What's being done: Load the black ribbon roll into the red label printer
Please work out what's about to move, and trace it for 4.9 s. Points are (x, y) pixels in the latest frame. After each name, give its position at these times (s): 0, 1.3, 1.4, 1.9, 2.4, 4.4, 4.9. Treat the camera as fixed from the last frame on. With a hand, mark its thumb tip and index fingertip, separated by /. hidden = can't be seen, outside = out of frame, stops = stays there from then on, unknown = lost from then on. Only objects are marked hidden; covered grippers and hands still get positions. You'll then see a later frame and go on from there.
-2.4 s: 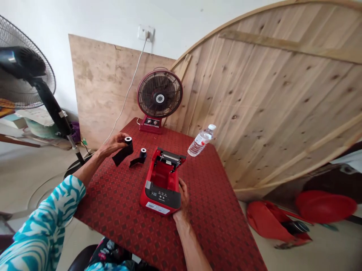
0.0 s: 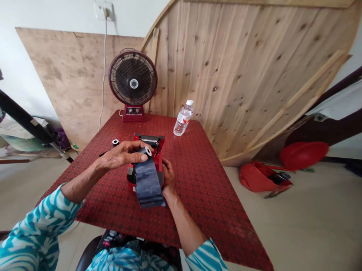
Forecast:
black ribbon roll with white core: (144, 154) (147, 166) (147, 167) (147, 166) (144, 164) hidden (146, 165)
left hand: (149, 158)/(153, 154) (144, 171)/(147, 169) (145, 169)/(147, 172) (148, 175)/(147, 178) (144, 187)/(149, 182) (131, 168)/(135, 155) (131, 170)/(135, 155)

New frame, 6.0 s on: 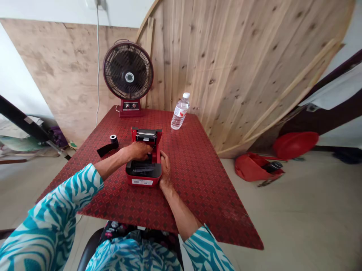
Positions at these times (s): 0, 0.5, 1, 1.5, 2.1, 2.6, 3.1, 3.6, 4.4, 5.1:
black ribbon roll with white core: (145, 157) (134, 141) (125, 135) (127, 140) stops
black ribbon roll with white core: (114, 141) hidden hidden hidden (115, 142) (131, 147) (145, 155) (145, 160) (143, 158) hidden
left hand: (146, 157)/(149, 157) (132, 142)/(138, 132) (122, 134)/(125, 131) (129, 140)/(132, 136) (117, 144)/(117, 140) (126, 152)/(131, 145) (144, 159)/(148, 156) (142, 162)/(146, 159) (141, 177)/(143, 176) (133, 170)/(135, 158)
right hand: (163, 157)/(159, 151) (163, 157)/(159, 152) (162, 158)/(160, 152) (163, 158)/(159, 152) (163, 157)/(159, 152) (162, 157)/(159, 151) (162, 157)/(158, 151) (162, 157)/(159, 151) (166, 137)/(163, 131) (160, 156)/(160, 150)

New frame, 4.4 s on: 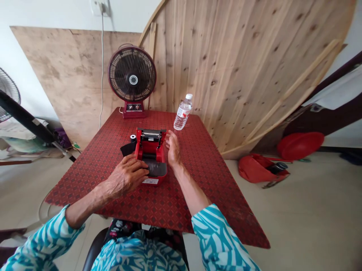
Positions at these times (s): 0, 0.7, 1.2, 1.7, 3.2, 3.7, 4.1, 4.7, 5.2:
black ribbon roll with white core: (149, 157) hidden hidden hidden (148, 155) (150, 155) (114, 131) (122, 141) (122, 141)
left hand: (146, 175)/(149, 175) (139, 169)/(140, 157) (135, 166)/(139, 160) (136, 161)/(137, 151) (149, 154)/(154, 156) (147, 158)/(154, 153) (115, 134)/(115, 126) (124, 137)/(126, 131) (128, 139)/(129, 135)
right hand: (170, 137)/(166, 131) (164, 156)/(164, 150) (166, 157)/(165, 150) unknown

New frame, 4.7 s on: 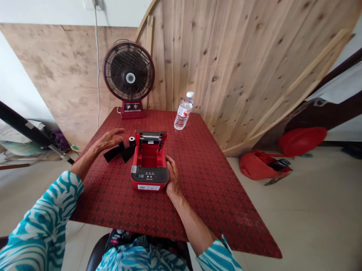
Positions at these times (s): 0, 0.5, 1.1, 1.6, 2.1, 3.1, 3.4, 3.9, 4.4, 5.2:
black ribbon roll with white core: (132, 142) (130, 141) (152, 158) (150, 159) (152, 164) (149, 163) (148, 165) hidden hidden hidden
left hand: (122, 140)/(124, 133) (126, 141)/(127, 137) (153, 161)/(155, 154) (151, 160)/(153, 158) (146, 168)/(147, 171) (144, 185)/(149, 186) (145, 188)/(149, 185) (135, 177)/(137, 165) (130, 169)/(132, 159) (134, 169)/(137, 154)
right hand: (168, 163)/(165, 157) (168, 162)/(164, 156) (167, 162)/(163, 155) (167, 161)/(163, 155) (167, 162)/(163, 156) (172, 145)/(168, 139) (175, 142)/(166, 141) (165, 158)/(166, 153) (168, 160)/(166, 154) (168, 163)/(165, 156)

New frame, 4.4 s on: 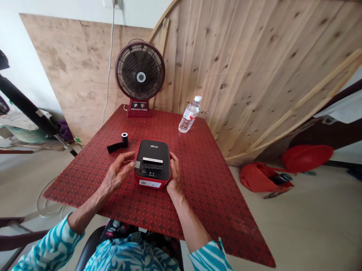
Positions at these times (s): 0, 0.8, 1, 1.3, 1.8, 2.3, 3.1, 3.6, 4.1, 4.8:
black ribbon roll with white core: hidden hidden (152, 159) (152, 159) (152, 159) (153, 155) (135, 137) stops
black ribbon roll with white core: (124, 139) (124, 139) (124, 139) (124, 139) (124, 139) (124, 139) (125, 139) (125, 139) (137, 146) (152, 157)
left hand: (134, 163)/(136, 154) (137, 164)/(141, 150) (137, 164)/(141, 150) (136, 164)/(141, 149) (153, 157)/(158, 159) (150, 157)/(160, 151) (135, 137)/(137, 133) (125, 143)/(126, 139) (134, 150)/(136, 143) (150, 158)/(154, 156)

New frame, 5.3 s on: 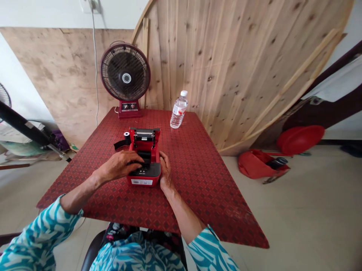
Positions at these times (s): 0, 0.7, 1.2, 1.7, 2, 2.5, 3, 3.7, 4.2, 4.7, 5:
black ribbon roll with white core: (144, 157) (141, 157) hidden hidden hidden hidden (143, 159) (144, 158) (128, 144) (116, 145) (115, 147)
left hand: (140, 165)/(144, 164) (139, 176)/(144, 176) (132, 170)/(134, 157) (131, 171)/(135, 159) (126, 160)/(128, 152) (129, 163)/(132, 151) (129, 164)/(133, 150) (144, 160)/(150, 159) (125, 150)/(132, 136) (116, 145)/(117, 141) (122, 138)/(124, 134)
right hand: (161, 158)/(158, 152) (165, 131)/(158, 130) (158, 153)/(158, 148) (159, 154)/(158, 147) (162, 156)/(158, 151) stops

